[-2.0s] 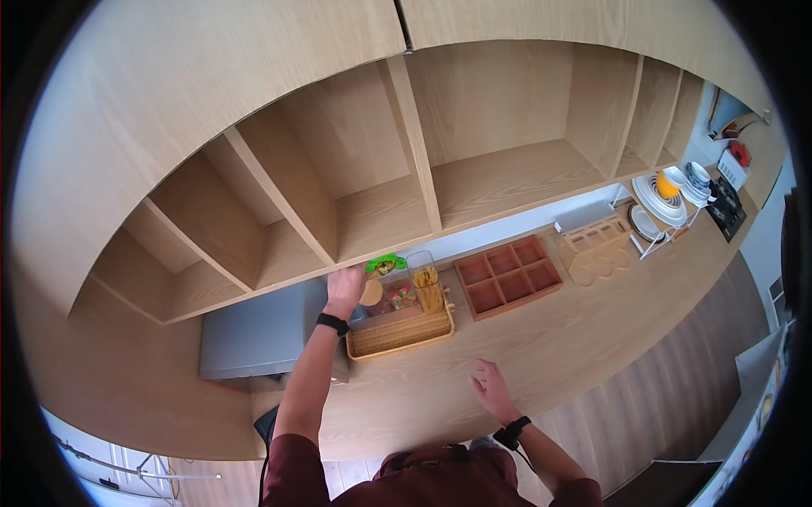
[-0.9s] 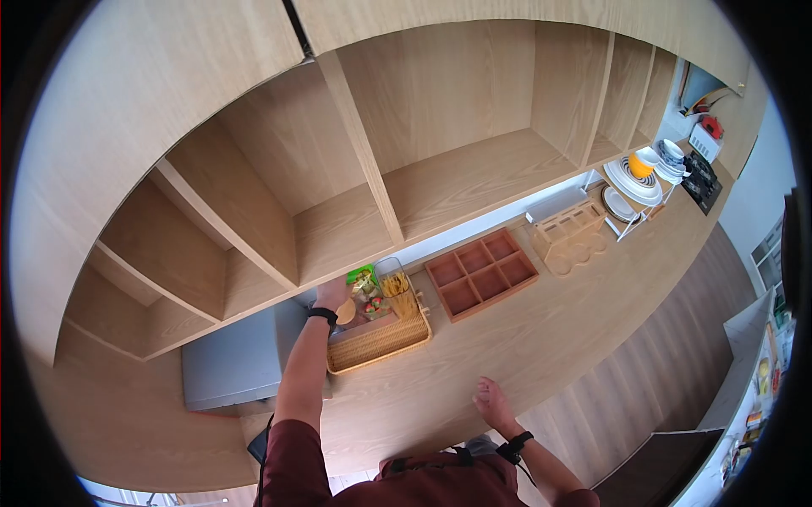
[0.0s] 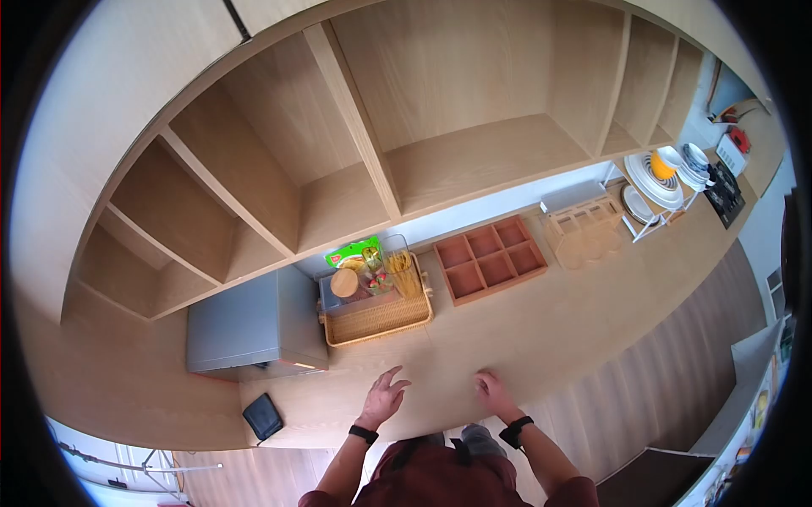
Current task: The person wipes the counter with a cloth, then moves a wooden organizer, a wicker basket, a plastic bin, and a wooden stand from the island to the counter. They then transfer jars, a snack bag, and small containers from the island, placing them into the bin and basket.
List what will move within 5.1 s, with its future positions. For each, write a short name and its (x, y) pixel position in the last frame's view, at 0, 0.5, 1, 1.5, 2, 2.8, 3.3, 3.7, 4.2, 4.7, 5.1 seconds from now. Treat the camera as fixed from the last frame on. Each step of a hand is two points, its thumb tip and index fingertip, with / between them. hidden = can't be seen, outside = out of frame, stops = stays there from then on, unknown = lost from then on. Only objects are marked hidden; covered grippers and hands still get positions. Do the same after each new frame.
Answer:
left hand: (402, 391)/(410, 382) (473, 428)/(486, 426) (542, 491)/(560, 483) outside (649, 499)/(657, 500) outside unknown
right hand: (476, 387)/(476, 376) (539, 485)/(543, 480) outside outside outside unknown

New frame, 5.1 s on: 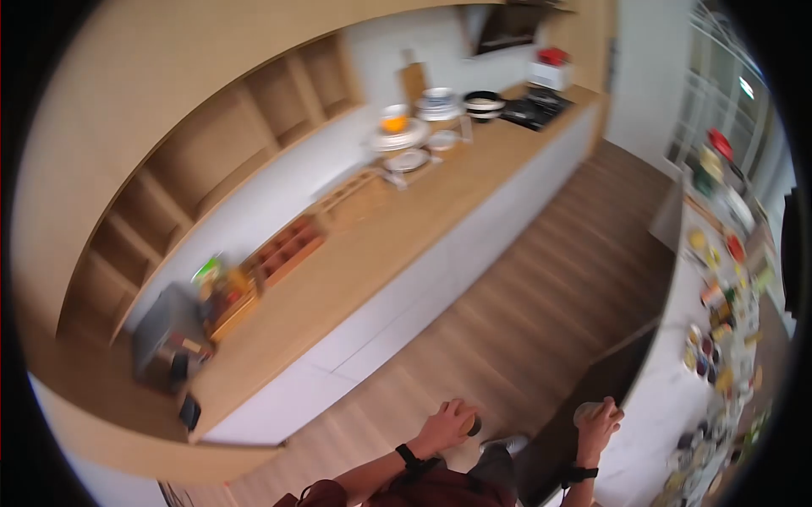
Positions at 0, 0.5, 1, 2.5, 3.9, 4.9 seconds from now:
wooden-lidded jar with brown contents: (589, 416) (390, 386) (298, 331) (223, 310) (225, 301) (225, 301)
wooden-lidded jar with dark contents: (467, 422) (310, 422) (235, 371) (204, 315) (191, 313) hidden
left hand: (466, 435)/(476, 408) (316, 431)/(300, 408) (243, 378)/(222, 362) (214, 325)/(201, 307) (212, 329)/(201, 310) (327, 400)/(335, 394)
right hand: (593, 417)/(609, 400) (386, 396)/(384, 367) (292, 342)/(283, 316) (215, 318)/(209, 295) (256, 337)/(249, 325) (421, 477)/(429, 474)

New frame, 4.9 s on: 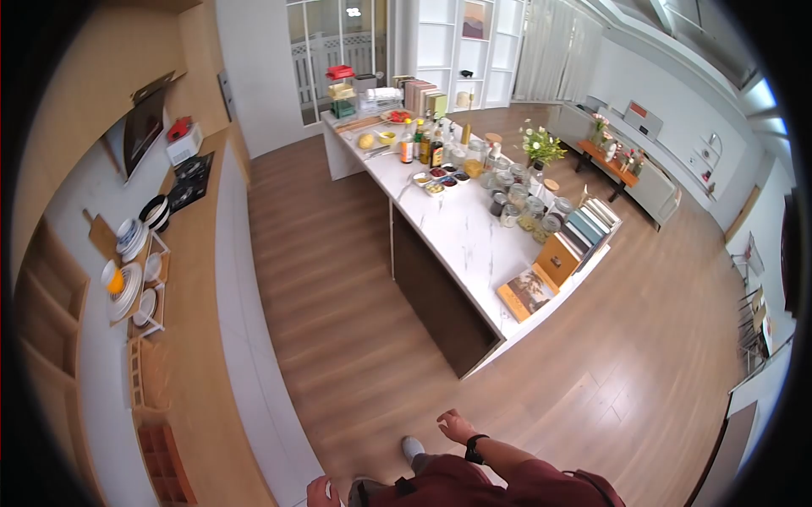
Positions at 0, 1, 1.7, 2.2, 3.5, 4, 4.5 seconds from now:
glass jar with handle: (509, 215) (509, 215) (511, 215) (506, 224) (483, 211) (386, 231) (291, 353)
small metal-lidded glass jar: (497, 204) (497, 204) (497, 204) (497, 204) (453, 204) (358, 264) (299, 406)
left hand: (331, 485)/(326, 477) (409, 271)/(413, 266) (428, 231)/(431, 226) (478, 210)/(484, 202) (455, 209)/(455, 192) (368, 268)/(355, 249) (309, 400)/(282, 400)
right hand: (438, 426)/(437, 420) (480, 282)/(482, 281) (500, 218)/(507, 226) (501, 229)/(504, 236) (482, 218)/(486, 224) (398, 234)/(400, 241) (305, 344)/(314, 350)

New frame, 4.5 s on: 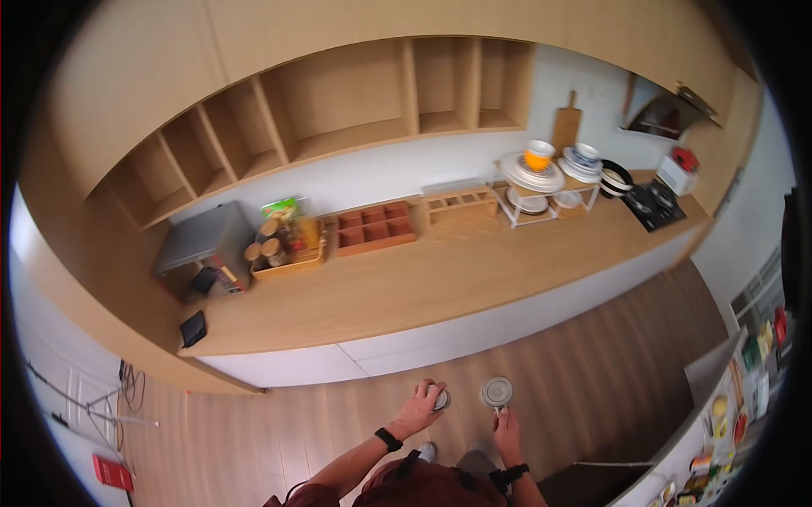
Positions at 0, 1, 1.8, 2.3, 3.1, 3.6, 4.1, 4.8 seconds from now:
glass jar with handle: (497, 393) (369, 293) (308, 250) (301, 235) (306, 244) stops
small metal-lidded glass jar: (438, 398) (324, 305) (289, 249) stops
left hand: (443, 411)/(444, 384) (332, 311)/(318, 287) (291, 254)/(286, 235) (295, 255)/(289, 235) (295, 261)/(290, 239) (292, 259)/(294, 241) (300, 263)/(305, 250) (298, 283)/(305, 269)
right hand: (505, 409)/(498, 417) (383, 305)/(384, 314) (318, 264)/(320, 272) (307, 244)/(313, 254) (309, 252)/(315, 259) (306, 254)/(315, 254) (318, 265)/(327, 261) (433, 396)/(430, 399)

